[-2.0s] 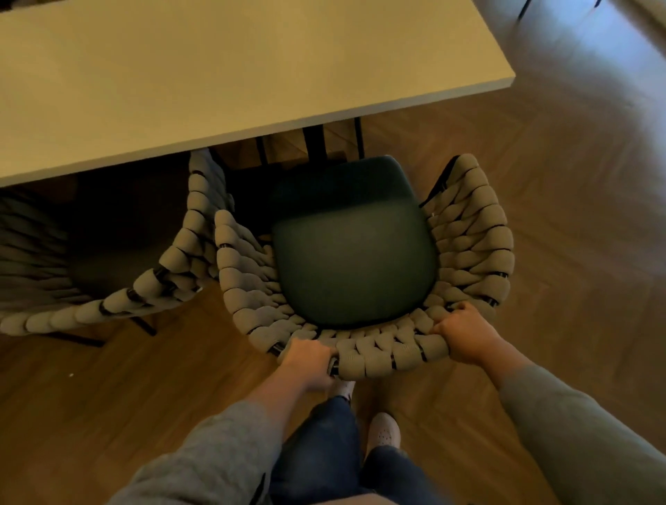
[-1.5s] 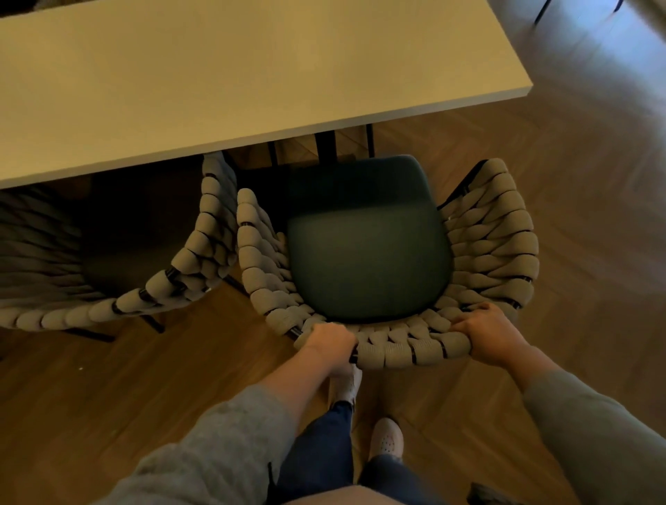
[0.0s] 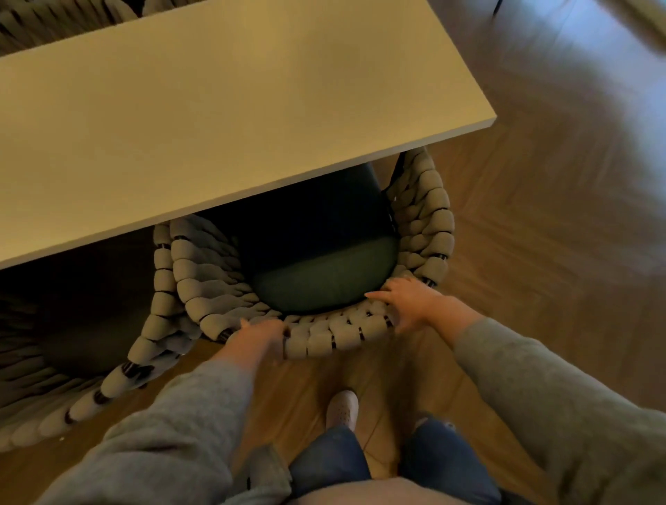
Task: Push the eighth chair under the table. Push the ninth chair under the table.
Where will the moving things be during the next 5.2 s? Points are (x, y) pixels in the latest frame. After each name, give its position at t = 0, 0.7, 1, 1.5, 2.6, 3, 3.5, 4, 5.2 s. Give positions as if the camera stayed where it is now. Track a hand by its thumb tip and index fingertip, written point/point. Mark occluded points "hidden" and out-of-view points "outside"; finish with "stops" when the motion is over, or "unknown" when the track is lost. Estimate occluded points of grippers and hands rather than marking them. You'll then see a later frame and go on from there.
woven chair with green cushion: (317, 260) (283, 120) stops
woven chair with grey cushion: hidden outside outside outside outside outside (255, 9) (258, 36) (288, 55)
left hand: (279, 358)/(288, 331) (469, 148)/(454, 139) (467, 95)/(435, 88) (423, 17)/(394, 16) outside outside outside outside outside
right hand: (390, 329)/(366, 292) (535, 155)/(516, 133) (517, 98)/(490, 69) (480, 5)/outside outside outside outside outside outside

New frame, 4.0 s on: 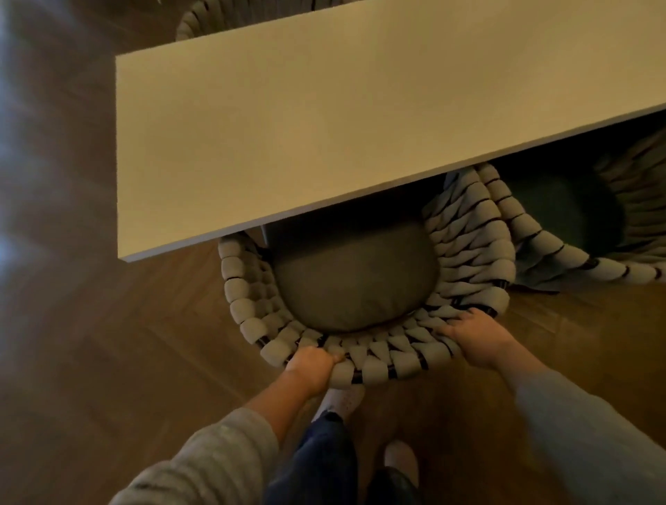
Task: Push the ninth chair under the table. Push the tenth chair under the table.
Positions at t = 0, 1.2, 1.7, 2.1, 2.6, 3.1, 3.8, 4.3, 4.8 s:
woven chair with grey cushion: (359, 279) (328, 301) (324, 291) (319, 294) (268, 300) stops
woven chair with green cushion: (578, 213) (578, 213) (578, 213) (578, 213) (578, 213) (593, 206) (586, 216) (578, 229) (557, 216)
left hand: (324, 371)/(340, 353) (272, 421)/(281, 400) (263, 392)/(274, 371) (294, 423)/(294, 376) (491, 263)/(487, 239) (612, 293)/(594, 268) (604, 288)/(595, 273) (616, 309)/(606, 293) (592, 280)/(584, 268)
right hand: (458, 343)/(433, 326) (431, 355)/(407, 351) (421, 329)/(398, 325) (425, 329)/(391, 311) (549, 288)/(545, 238) outside outside outside outside

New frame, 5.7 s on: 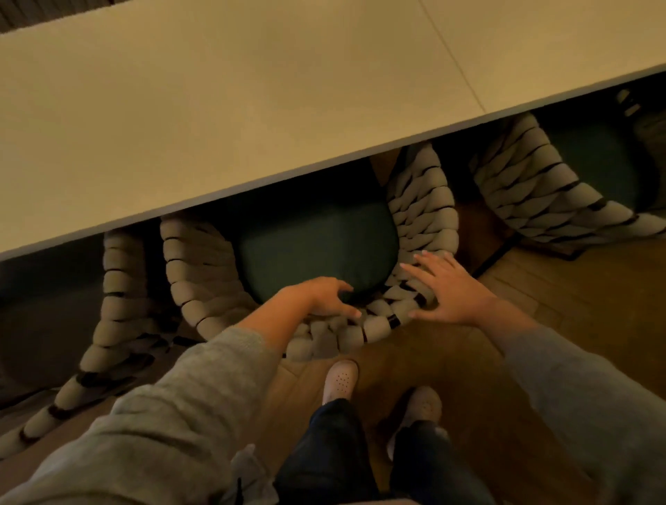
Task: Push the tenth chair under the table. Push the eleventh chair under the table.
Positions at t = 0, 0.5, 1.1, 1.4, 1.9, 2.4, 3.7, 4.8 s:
woven chair with green cushion: (583, 172) (583, 172) (578, 180) (573, 186) (586, 203) (576, 198) (569, 183) (541, 192)
left hand: (360, 314)/(351, 287) (529, 244)/(535, 207) (652, 239)/(635, 227) (658, 239)/(641, 223) outside outside (653, 243)/(635, 227) outside
right hand: (406, 311)/(400, 259) (606, 259)/(612, 209) outside outside outside outside outside outside

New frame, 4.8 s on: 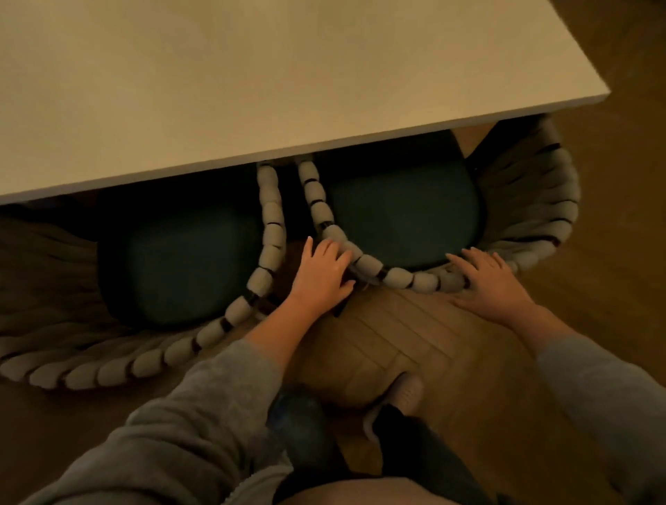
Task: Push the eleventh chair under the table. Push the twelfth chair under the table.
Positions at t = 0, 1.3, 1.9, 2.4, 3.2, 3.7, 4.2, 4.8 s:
woven chair with green cushion: (421, 206) (459, 229) (459, 219) (457, 206) (465, 204) (457, 189) stops
left hand: (353, 279)/(353, 248) (446, 324)/(448, 307) (434, 309)/(439, 289) (427, 284)/(425, 261) (431, 294)/(430, 268) (561, 181)/(541, 177) (647, 112)/(618, 111) outside
right hand: (446, 296)/(448, 253) (569, 291)/(549, 290) (557, 278)/(537, 276) (546, 257)/(526, 255) (547, 274)/(519, 253) (606, 168)/(587, 160) outside/(647, 95) (597, 1)/outside

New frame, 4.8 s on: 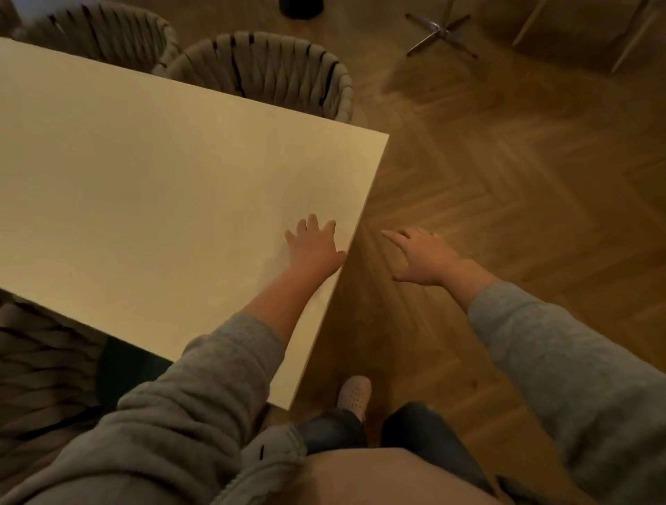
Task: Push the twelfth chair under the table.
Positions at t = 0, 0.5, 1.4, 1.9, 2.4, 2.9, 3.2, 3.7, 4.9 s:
woven chair with dark grey cushion: (265, 80) (265, 80) (265, 80) (271, 87) (266, 104) (282, 104) (293, 106) (289, 129) (283, 153)
left hand: (343, 251)/(330, 221) (343, 129)/(313, 116) (320, 57)/(298, 75) (316, 41)/(314, 72) (319, 60)/(311, 78) (334, 48)/(326, 65) (349, 48)/(342, 63) (347, 67)/(340, 82) (343, 70)/(338, 86)
right hand: (388, 276)/(383, 226) (388, 157)/(374, 116) (342, 53)/(313, 38) (313, 27)/(284, 25) (268, 39)/(260, 53) (254, 38)/(256, 53) (268, 39)/(274, 53) (265, 53)/(273, 68) (261, 57)/(265, 72)

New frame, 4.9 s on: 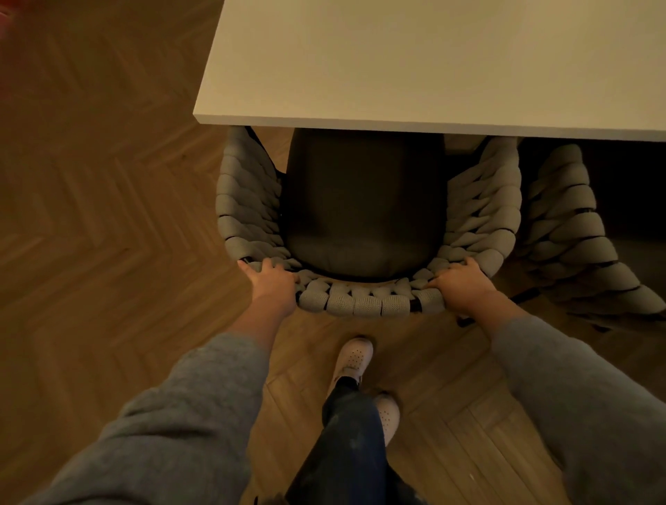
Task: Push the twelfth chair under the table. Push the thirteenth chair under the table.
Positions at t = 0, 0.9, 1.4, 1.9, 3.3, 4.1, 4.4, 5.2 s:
woven chair with dark grey cushion: (366, 219) (365, 228) (356, 229) (319, 216) stops
woven chair with dark grey cushion: (609, 229) (609, 229) (609, 229) (609, 229) outside outside outside outside
left hand: (289, 297)/(296, 278) (290, 300)/(297, 277) (282, 305)/(286, 280) (534, 226)/(539, 194) outside/(653, 338) outside/(665, 313) outside/(652, 301) (664, 326)/(643, 302)
right hand: (440, 295)/(424, 283) (438, 295)/(419, 281) (440, 299)/(417, 270) (633, 306)/(648, 257) outside outside outside outside

